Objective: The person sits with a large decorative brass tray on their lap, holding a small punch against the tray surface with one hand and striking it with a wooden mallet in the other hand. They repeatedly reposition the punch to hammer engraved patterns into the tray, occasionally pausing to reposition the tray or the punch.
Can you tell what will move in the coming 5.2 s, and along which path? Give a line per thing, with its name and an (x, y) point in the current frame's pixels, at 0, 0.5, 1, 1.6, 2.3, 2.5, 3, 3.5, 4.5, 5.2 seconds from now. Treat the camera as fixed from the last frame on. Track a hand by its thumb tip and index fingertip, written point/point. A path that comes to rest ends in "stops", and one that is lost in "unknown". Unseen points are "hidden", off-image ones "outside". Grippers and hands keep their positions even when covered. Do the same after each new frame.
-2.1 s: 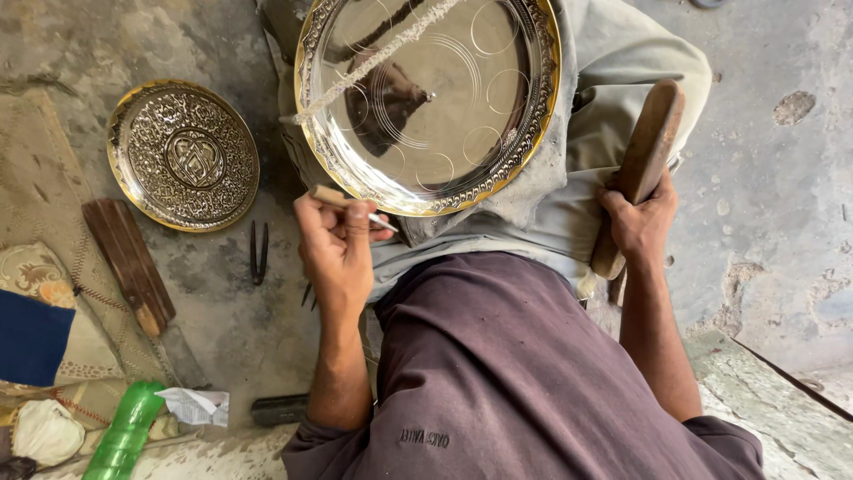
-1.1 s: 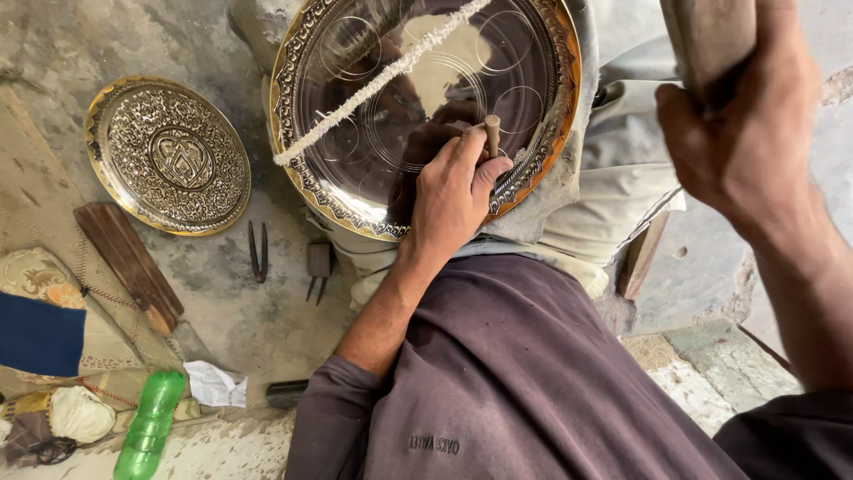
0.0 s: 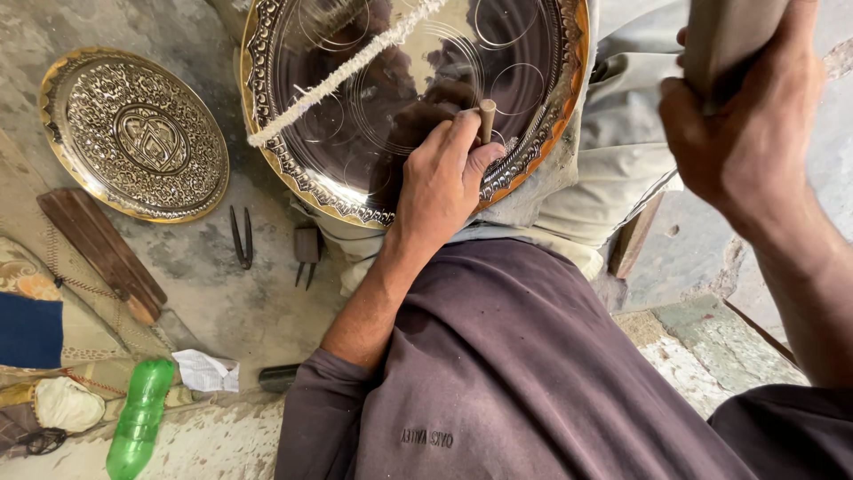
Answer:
small metal punch: (486, 124) (483, 128) (483, 131) (481, 134) (481, 136) (479, 137) (478, 140) (477, 145) (471, 152) (452, 163)
wooden mallet stick: (730, 43) (661, 48) (667, 93) (664, 87) (673, 83) (705, 77) (676, 96) (663, 106) (648, 138) (658, 152)
left hand: (502, 145)/(484, 115) (498, 151)/(480, 122) (496, 153)/(479, 125) (492, 156)/(477, 124) (491, 161)/(476, 128) (491, 162)/(474, 131) (489, 167)/(475, 131) (485, 172)/(472, 138) (476, 178)/(467, 145) (460, 189)/(458, 154)
right hand: (714, 86)/(719, 26) (672, 89)/(691, 27) (670, 96)/(662, 63) (660, 114)/(674, 62) (646, 122)/(682, 63) (649, 113)/(687, 61) (644, 134)/(663, 73) (645, 150)/(660, 94) (619, 163)/(642, 128) (641, 191)/(663, 155)

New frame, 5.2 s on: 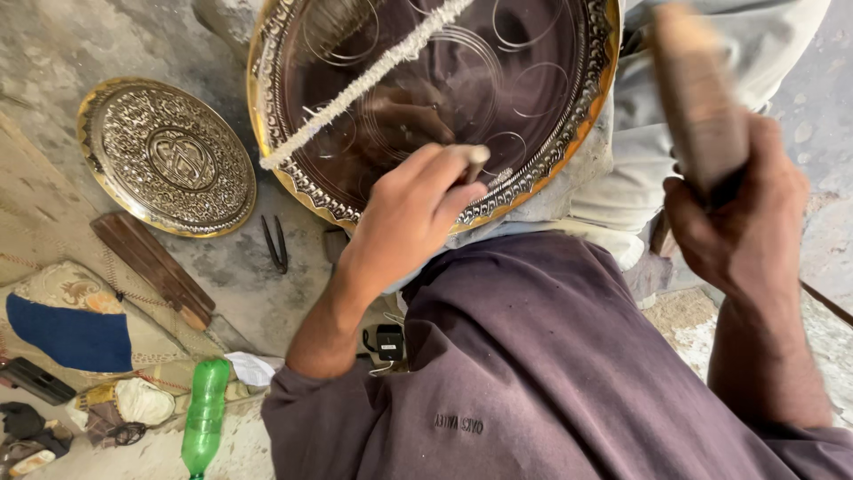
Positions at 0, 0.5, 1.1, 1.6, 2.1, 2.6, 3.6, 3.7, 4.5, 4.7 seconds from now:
small metal punch: (473, 165) (295, 192) (268, 222) (510, 114) (519, 105) (518, 111) (514, 123) (514, 117) (511, 123) (511, 125)
wooden mallet stick: (704, 127) (647, 93) (714, 22) (725, 41) (719, 12) (717, 37) (713, 70) (710, 33) (712, 40) (695, 45)
left hand: (484, 191)/(479, 155) (307, 188)/(305, 184) (295, 206)/(265, 192) (538, 128)/(513, 113) (540, 127)/(518, 102) (537, 134)/(515, 104) (532, 141)/(510, 111) (532, 142)/(510, 109) (527, 152)/(507, 115) (524, 155)/(507, 120)
right hand: (685, 172)/(710, 130) (588, 144)/(626, 98) (652, 50)/outside (739, 88)/(760, 23) (795, 50)/outside (781, 47)/outside (740, 60)/(750, 10) (760, 60)/outside (728, 87)/(724, 17) (714, 95)/(695, 37)

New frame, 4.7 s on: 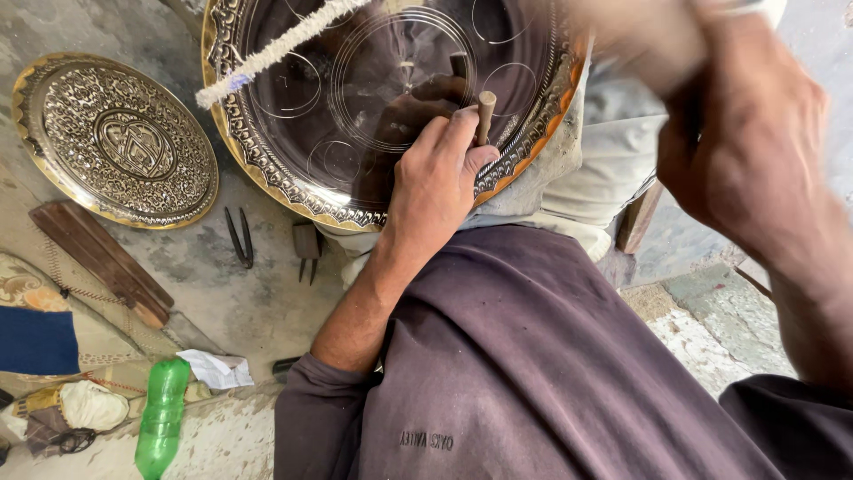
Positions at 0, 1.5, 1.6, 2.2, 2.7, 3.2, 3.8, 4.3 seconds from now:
small metal punch: (484, 120) (475, 135) (475, 135) (471, 139) (471, 147) (469, 145) (266, 202) (266, 188)
wooden mallet stick: (660, 47) (662, 114) (654, 88) (651, 91) (654, 147) (650, 154) (670, 106) (651, 112)
left hand: (496, 150)/(479, 114) (486, 164)/(474, 127) (485, 167)/(473, 125) (479, 172)/(468, 133) (474, 173)/(466, 135) (471, 170)/(461, 138) (302, 197)/(275, 189) (302, 188)/(280, 178)
right hand: (676, 96)/(660, 38) (656, 113)/(652, 61) (657, 126)/(648, 69) (649, 135)/(648, 67) (646, 142)/(644, 85) (649, 160)/(636, 112) (632, 111)/(668, 82) (621, 107)/(667, 72)

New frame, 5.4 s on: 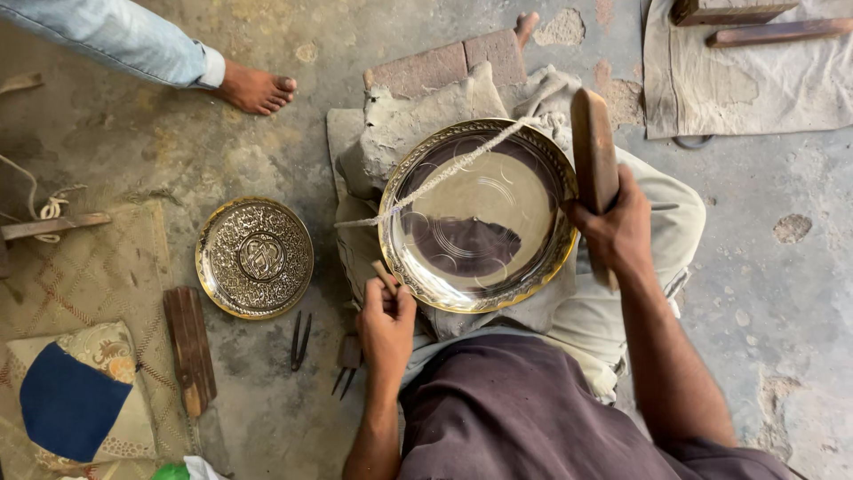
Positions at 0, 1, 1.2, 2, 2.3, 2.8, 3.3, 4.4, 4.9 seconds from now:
small metal punch: (391, 283) (521, 241) (520, 240) (521, 245) (520, 244) (518, 245) (519, 247) stops
wooden mallet stick: (597, 184) (652, 212) (654, 219) (670, 230) (650, 222) (629, 220) (629, 215) (626, 227) (646, 259)
left hand: (405, 284)/(396, 282) (528, 251)/(524, 233) (528, 251)/(525, 234) (527, 257)/(521, 240) (527, 256)/(523, 234) (526, 259)/(521, 232) (523, 264)/(517, 239) (519, 267)/(515, 242) (519, 270)/(510, 253)
right hand: (565, 207)/(593, 179) (644, 221)/(627, 183) (638, 216)/(624, 189) (643, 221)/(627, 198) (636, 226)/(624, 196) (638, 235)/(628, 203) (638, 241)/(628, 206) (635, 249)/(627, 214) (633, 256)/(620, 230)

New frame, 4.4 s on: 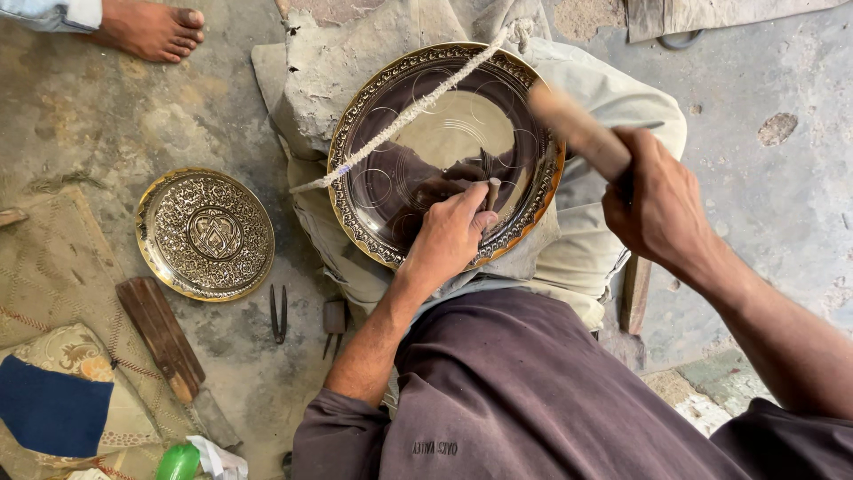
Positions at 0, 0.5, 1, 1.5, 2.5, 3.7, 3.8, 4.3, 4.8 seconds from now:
large brass tray with engraved rim: (446, 157) (446, 157) (446, 157) (446, 157) (446, 157) (446, 157) (446, 157) (433, 167) (429, 165)
small metal punch: (492, 196) (492, 199) (489, 201) (487, 205) (484, 210) (454, 208) (398, 212) (308, 211) (447, 218)
wooden mallet stick: (610, 157) (632, 191) (605, 177) (625, 199) (618, 210) (615, 198) (614, 194) (571, 64) (653, 97)
left hand: (497, 214)/(490, 188) (497, 217)/(486, 200) (490, 220)/(484, 195) (489, 221)/(481, 201) (485, 223)/(479, 207) (458, 227)/(458, 200) (409, 217)/(402, 196) (323, 218)/(305, 194) (474, 230)/(456, 202)
right hand: (620, 182)/(611, 142) (617, 188)/(603, 161) (610, 200)/(603, 160) (617, 199)/(597, 165) (609, 209)/(593, 173) (596, 234)/(611, 193) (582, 220)/(604, 186) (545, 116)/(575, 78) (612, 148)/(648, 99)

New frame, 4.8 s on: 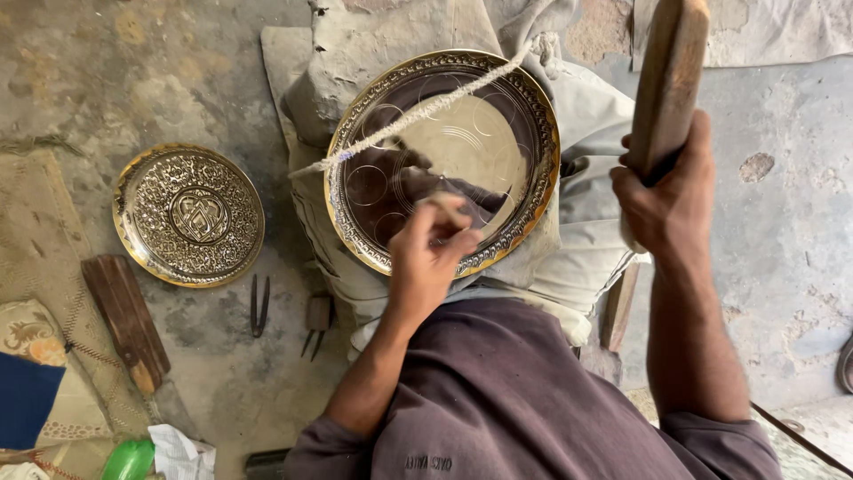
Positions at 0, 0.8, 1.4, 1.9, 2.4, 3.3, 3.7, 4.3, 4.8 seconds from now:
small metal punch: (453, 219) (495, 194) (498, 199) (496, 202) (495, 202) (495, 211) (489, 208) (491, 215) (494, 219)
wooden mallet stick: (662, 120) (623, 135) (657, 172) (655, 175) (641, 174) (638, 200) (642, 164) (646, 211) (651, 227)
left hand: (479, 233)/(464, 203) (510, 211)/(495, 188) (509, 215)/(494, 192) (508, 219)/(495, 194) (505, 223)/(495, 187) (502, 232)/(489, 208) (503, 230)/(484, 208) (502, 234)/(485, 213) (503, 240)/(491, 213)
right hand: (618, 165)/(657, 121) (633, 148)/(625, 117) (633, 159)/(615, 139) (626, 173)/(608, 143) (627, 176)/(610, 146) (621, 195)/(613, 169) (645, 172)/(632, 135) (621, 199)/(612, 187) (626, 211)/(623, 202)

